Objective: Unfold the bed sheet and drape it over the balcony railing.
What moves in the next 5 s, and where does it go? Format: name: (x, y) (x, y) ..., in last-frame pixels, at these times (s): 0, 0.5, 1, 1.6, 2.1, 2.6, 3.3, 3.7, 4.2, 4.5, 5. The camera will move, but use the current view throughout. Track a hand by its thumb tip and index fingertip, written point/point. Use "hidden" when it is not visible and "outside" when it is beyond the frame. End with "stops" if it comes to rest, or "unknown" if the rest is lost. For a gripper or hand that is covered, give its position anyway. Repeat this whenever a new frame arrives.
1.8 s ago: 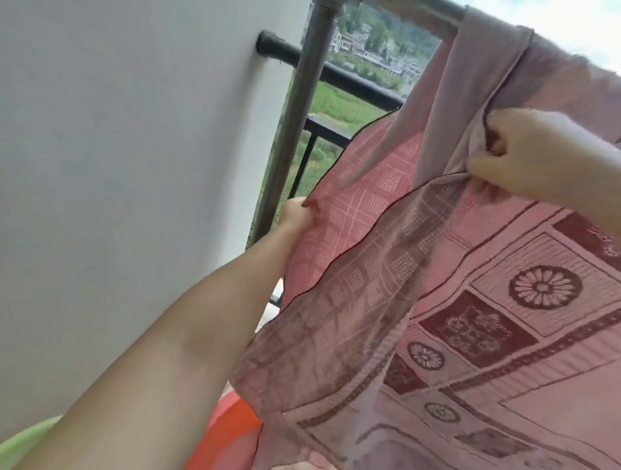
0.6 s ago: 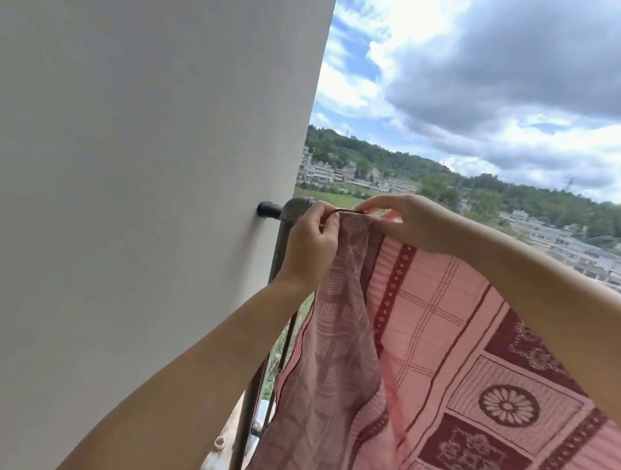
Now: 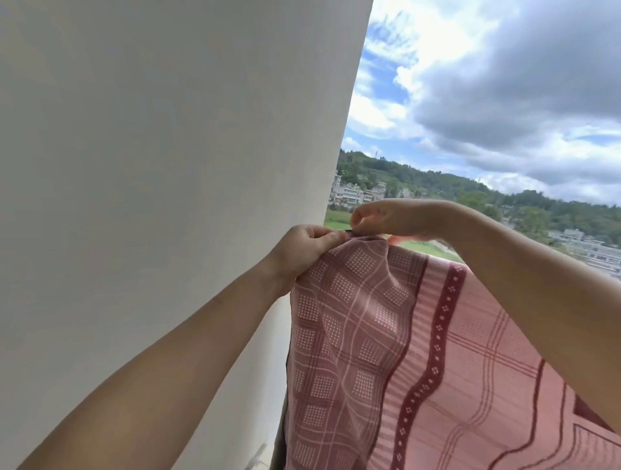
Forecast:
pink patterned bed sheet: (432, 363) (400, 355) (413, 377) (433, 410) (511, 434) outside outside outside outside hidden hidden
left hand: (347, 230)/(351, 242) (305, 240)/(321, 248) (321, 222)/(323, 233) (308, 279)/(319, 287) (319, 223)/(329, 234) (329, 217)/(309, 208) (620, 293)/(528, 301) outside outside unknown
right hand: (351, 232)/(353, 237) (333, 237)/(330, 250) (315, 229)/(310, 231) (319, 246)/(330, 216) (477, 290)/(486, 278) (584, 322)/(590, 284) outside outside unknown

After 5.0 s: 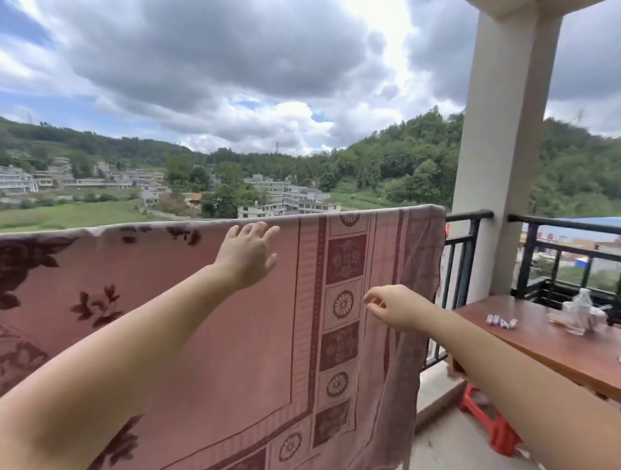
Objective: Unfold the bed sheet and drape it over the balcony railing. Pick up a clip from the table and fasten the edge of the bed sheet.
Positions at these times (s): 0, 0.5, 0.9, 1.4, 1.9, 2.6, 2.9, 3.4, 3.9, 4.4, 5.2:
pink patterned bed sheet: (228, 349) (335, 283) (358, 278) (382, 286) outside stops
gray plastic clip: (512, 324) (512, 324) (512, 324) (512, 324) (512, 324) (512, 324) (512, 324) (512, 324) (526, 328) (522, 322) (471, 369)
gray plastic clip: (504, 324) (504, 324) (504, 324) (504, 324) (504, 324) (504, 324) (504, 324) (504, 324) (505, 322) (509, 319) (452, 382)
left hand: (277, 252)/(276, 221) (372, 214)/(361, 210) (392, 212)/(382, 205) (404, 214)/(392, 206) (493, 299)/(484, 292) (513, 329)/(510, 328) (502, 317)/(500, 316) (509, 329)/(504, 326) (505, 325)/(506, 325) (517, 324)/(514, 321) (441, 369)/(454, 372)
right hand: (368, 304)/(364, 303) (423, 234)/(419, 234) (440, 218)/(437, 223) (441, 219)/(444, 222) (506, 307)/(504, 300) (540, 339)/(536, 334) (524, 325)/(520, 321) (519, 328)/(511, 321) (529, 330)/(526, 328) (527, 321)/(521, 320) (463, 360)/(465, 361)

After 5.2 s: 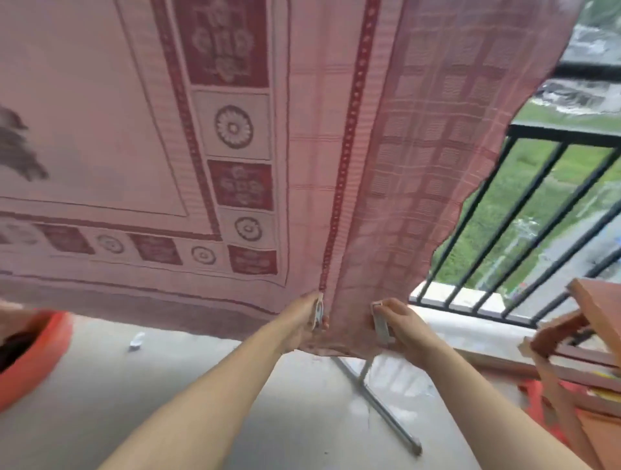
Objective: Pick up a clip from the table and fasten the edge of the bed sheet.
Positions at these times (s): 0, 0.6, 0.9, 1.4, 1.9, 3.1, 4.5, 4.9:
pink patterned bed sheet: (262, 160) (262, 160) (262, 160) (262, 160) (262, 160) outside outside outside
gray plastic clip: (380, 324) outside outside outside outside outside outside outside
gray plastic clip: (317, 313) outside outside outside outside outside outside outside
left hand: (320, 293)/(327, 306) outside outside outside outside outside outside outside
right hand: (373, 306)/(373, 309) outside outside outside outside outside outside outside

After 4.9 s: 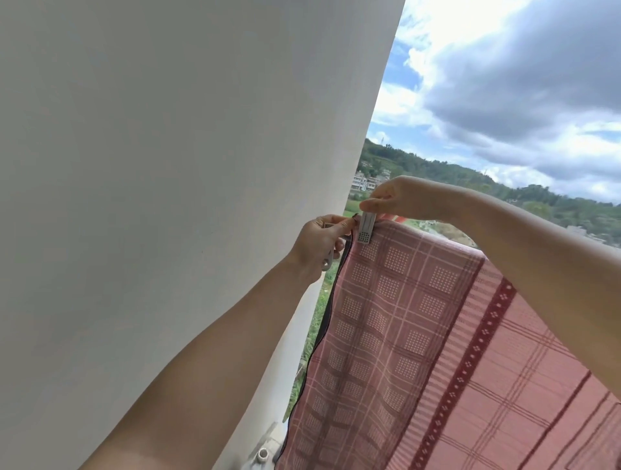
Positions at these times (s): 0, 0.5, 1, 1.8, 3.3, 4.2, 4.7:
pink patterned bed sheet: (446, 359) (453, 394) (453, 394) (415, 431) (404, 444) (401, 468) hidden
gray plastic clip: (329, 254) (302, 380) outside outside (289, 403) (299, 425) (285, 439)
left hand: (354, 219)/(355, 225) (285, 331)/(314, 335) outside (308, 429)/(316, 429) (295, 422)/(301, 430) (292, 431)/(294, 430) outside/(260, 468)
right hand: (359, 207)/(369, 221) (314, 392)/(304, 402) outside outside (272, 393)/(278, 394) (277, 424)/(285, 406) outside

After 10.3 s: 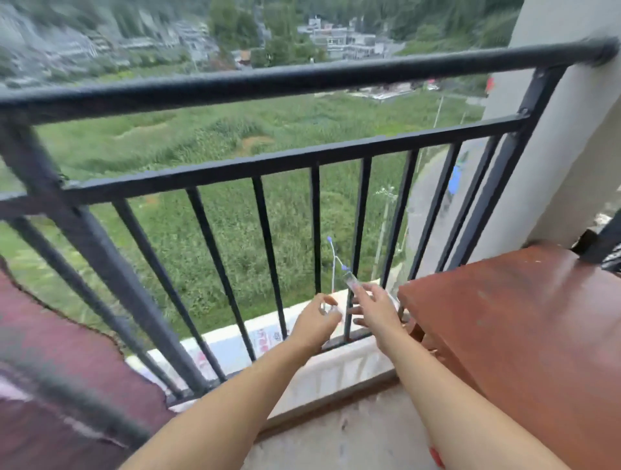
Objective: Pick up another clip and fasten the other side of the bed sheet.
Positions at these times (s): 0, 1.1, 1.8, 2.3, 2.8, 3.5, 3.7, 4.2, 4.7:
pink patterned bed sheet: (63, 388) outside outside outside outside outside outside outside outside
gray plastic clip: (327, 309) hidden hidden hidden hidden outside outside outside outside

